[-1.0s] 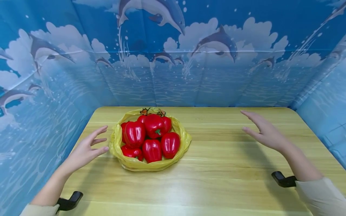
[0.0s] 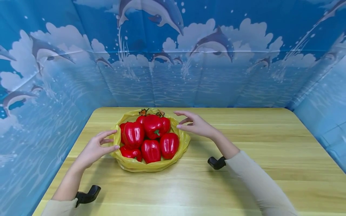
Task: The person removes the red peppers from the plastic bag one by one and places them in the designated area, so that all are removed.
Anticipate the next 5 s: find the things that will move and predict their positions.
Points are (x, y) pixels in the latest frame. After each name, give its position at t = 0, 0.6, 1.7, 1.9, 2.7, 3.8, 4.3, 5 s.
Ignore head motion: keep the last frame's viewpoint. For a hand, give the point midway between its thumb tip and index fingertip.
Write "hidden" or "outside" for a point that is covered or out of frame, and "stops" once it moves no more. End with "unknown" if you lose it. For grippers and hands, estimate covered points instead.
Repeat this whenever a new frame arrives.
red bell pepper: (154, 127) (154, 127) (154, 128) (154, 128) (156, 124) (172, 115) (183, 114) (196, 117)
right hand: (181, 120) (166, 121) (159, 122) (159, 123) (163, 120) (181, 113) (191, 112) (204, 114)

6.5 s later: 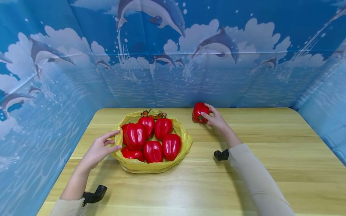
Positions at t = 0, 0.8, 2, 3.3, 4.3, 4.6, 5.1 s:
right hand: (209, 108) (211, 105) (182, 131) (177, 143) (176, 148) stops

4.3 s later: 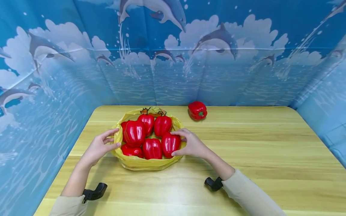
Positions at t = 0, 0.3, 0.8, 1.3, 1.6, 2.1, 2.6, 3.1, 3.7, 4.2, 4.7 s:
red bell pepper: (171, 145) (170, 145) (171, 143) (175, 138) (179, 134) (194, 133) (208, 130) (216, 130) (220, 124) (221, 118) (219, 114)
right hand: (176, 143) (175, 144) (176, 142) (182, 136) (187, 132) (202, 131) (216, 130) (224, 128) (228, 123) (227, 118) (225, 114)

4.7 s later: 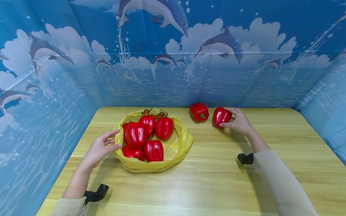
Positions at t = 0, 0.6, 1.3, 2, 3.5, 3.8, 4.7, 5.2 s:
red bell pepper: (222, 118) (219, 112) stops
right hand: (227, 116) (224, 111) (222, 110) (228, 103) (150, 126) (144, 132) (141, 137) (141, 137)

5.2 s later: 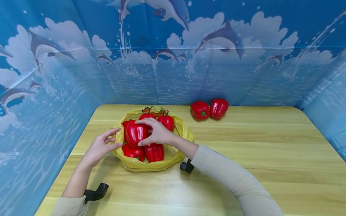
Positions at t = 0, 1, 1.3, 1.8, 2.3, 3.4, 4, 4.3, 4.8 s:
red bell pepper: (136, 133) (150, 128) (157, 126) (168, 124) (184, 121) (221, 117) (232, 121) (235, 124) (238, 127)
right hand: (141, 133) (156, 126) (163, 124) (176, 122) (191, 121) (229, 117) (241, 120) (243, 123) (245, 126)

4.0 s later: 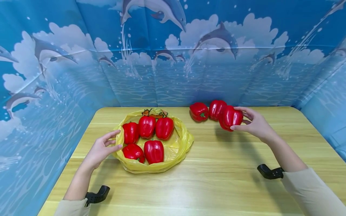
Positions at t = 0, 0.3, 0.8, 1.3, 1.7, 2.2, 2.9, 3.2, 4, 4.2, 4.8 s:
red bell pepper: (230, 118) (233, 122) (236, 125) (237, 124) (238, 122) (236, 119) (235, 112) (235, 112) (234, 109) stops
right hand: (239, 117) (241, 119) (243, 123) (243, 122) (243, 120) (241, 118) (240, 112) (239, 112) (235, 105) (229, 107) (209, 120)

